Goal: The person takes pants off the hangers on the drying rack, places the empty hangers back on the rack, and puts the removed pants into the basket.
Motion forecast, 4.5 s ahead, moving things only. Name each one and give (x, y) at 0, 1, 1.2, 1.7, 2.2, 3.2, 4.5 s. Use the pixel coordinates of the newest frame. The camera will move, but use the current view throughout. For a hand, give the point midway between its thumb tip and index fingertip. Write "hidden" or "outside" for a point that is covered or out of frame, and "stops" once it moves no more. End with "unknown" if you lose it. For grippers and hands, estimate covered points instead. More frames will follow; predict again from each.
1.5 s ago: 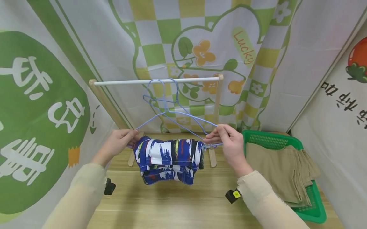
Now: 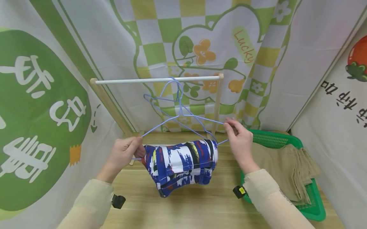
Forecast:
blue patterned pants: (180, 165) (193, 159) (197, 157) (204, 154) (207, 154) (212, 158) (214, 155)
blue wire hanger: (182, 132) (196, 129) (198, 127) (202, 126) (204, 128) (207, 131) (206, 130)
left hand: (139, 144) (155, 146) (157, 145) (163, 146) (165, 149) (166, 151) (169, 151)
right hand: (219, 122) (179, 156) (173, 163) (174, 161) (177, 158) (179, 158) (188, 155)

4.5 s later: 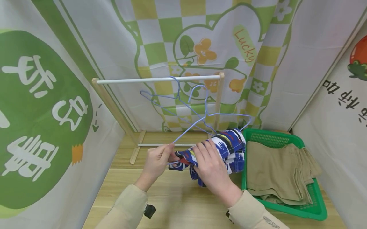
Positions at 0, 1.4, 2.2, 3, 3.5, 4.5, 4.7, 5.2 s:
blue patterned pants: (215, 155) (214, 148) (215, 146) (213, 144) (214, 144) (244, 138) (252, 138) (259, 135)
blue wire hanger: (207, 130) (200, 129) (199, 126) (195, 125) (194, 125) (191, 130) (191, 130) (186, 128)
left hand: (170, 151) (161, 150) (161, 147) (160, 144) (159, 145) (156, 145) (155, 145) (151, 144)
right hand: (189, 154) (203, 146) (207, 145) (215, 139) (226, 132) (258, 126) (266, 126) (275, 127)

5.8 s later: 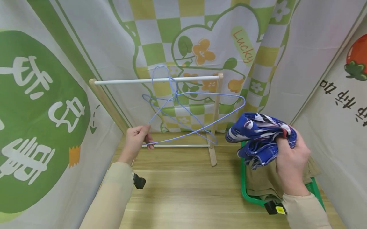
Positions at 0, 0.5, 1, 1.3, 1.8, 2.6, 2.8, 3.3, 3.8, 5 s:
blue patterned pants: (260, 136) (259, 138) (258, 139) (257, 140) (256, 140) (255, 141) (253, 143) (249, 145) (243, 149) (233, 156)
blue wire hanger: (186, 116) (185, 102) (183, 105) (180, 118) (177, 123) (174, 121) (162, 119) stops
left hand: (146, 132) (145, 123) (144, 127) (144, 132) (143, 134) (141, 134) (149, 139) (168, 144) (185, 149) (202, 138)
right hand: (273, 130) (273, 131) (272, 131) (270, 131) (268, 131) (266, 132) (265, 133) (259, 134) (252, 137) (233, 154)

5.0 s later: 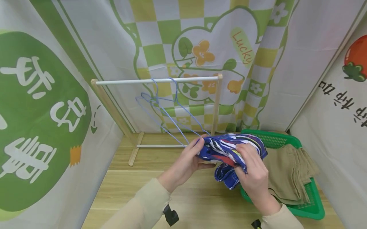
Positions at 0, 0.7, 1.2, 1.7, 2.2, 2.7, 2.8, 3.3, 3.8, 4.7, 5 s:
blue patterned pants: (232, 156) (234, 155) (240, 151) (241, 150) (239, 148) (239, 147) (238, 147) (237, 154) (236, 158) (236, 163) (235, 165)
left hand: (202, 137) (208, 134) (217, 133) (222, 132) (222, 131) (222, 130) (222, 130) (220, 130) (219, 132) (222, 142) (220, 144)
right hand: (232, 153) (221, 165) (227, 163) (230, 164) (231, 167) (232, 166) (231, 167) (231, 172) (234, 164) (249, 146) (251, 145)

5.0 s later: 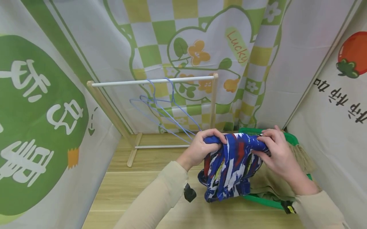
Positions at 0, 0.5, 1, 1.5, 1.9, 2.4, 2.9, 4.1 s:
blue patterned pants: (232, 163) (233, 156) (238, 149) (239, 152) (231, 157) (225, 148) (231, 146) (243, 145)
left hand: (217, 143) (211, 130) (213, 151) (215, 150) (214, 144) (211, 134) (214, 131) (241, 148)
right hand: (247, 143) (251, 139) (258, 134) (259, 131) (242, 137) (226, 167) (238, 154) (256, 142)

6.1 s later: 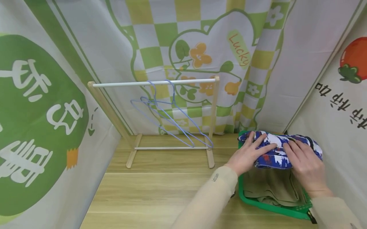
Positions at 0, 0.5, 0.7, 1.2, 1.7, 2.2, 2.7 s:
blue patterned pants: (279, 150) (277, 158) (275, 161) (275, 166) (274, 168) (273, 169) (272, 171)
left hand: (257, 149) (254, 159) (250, 164) (247, 170) (245, 176) (244, 178) (228, 175)
right hand: (281, 147) (276, 160) (273, 168) (269, 181) (267, 186) (265, 188) (257, 188)

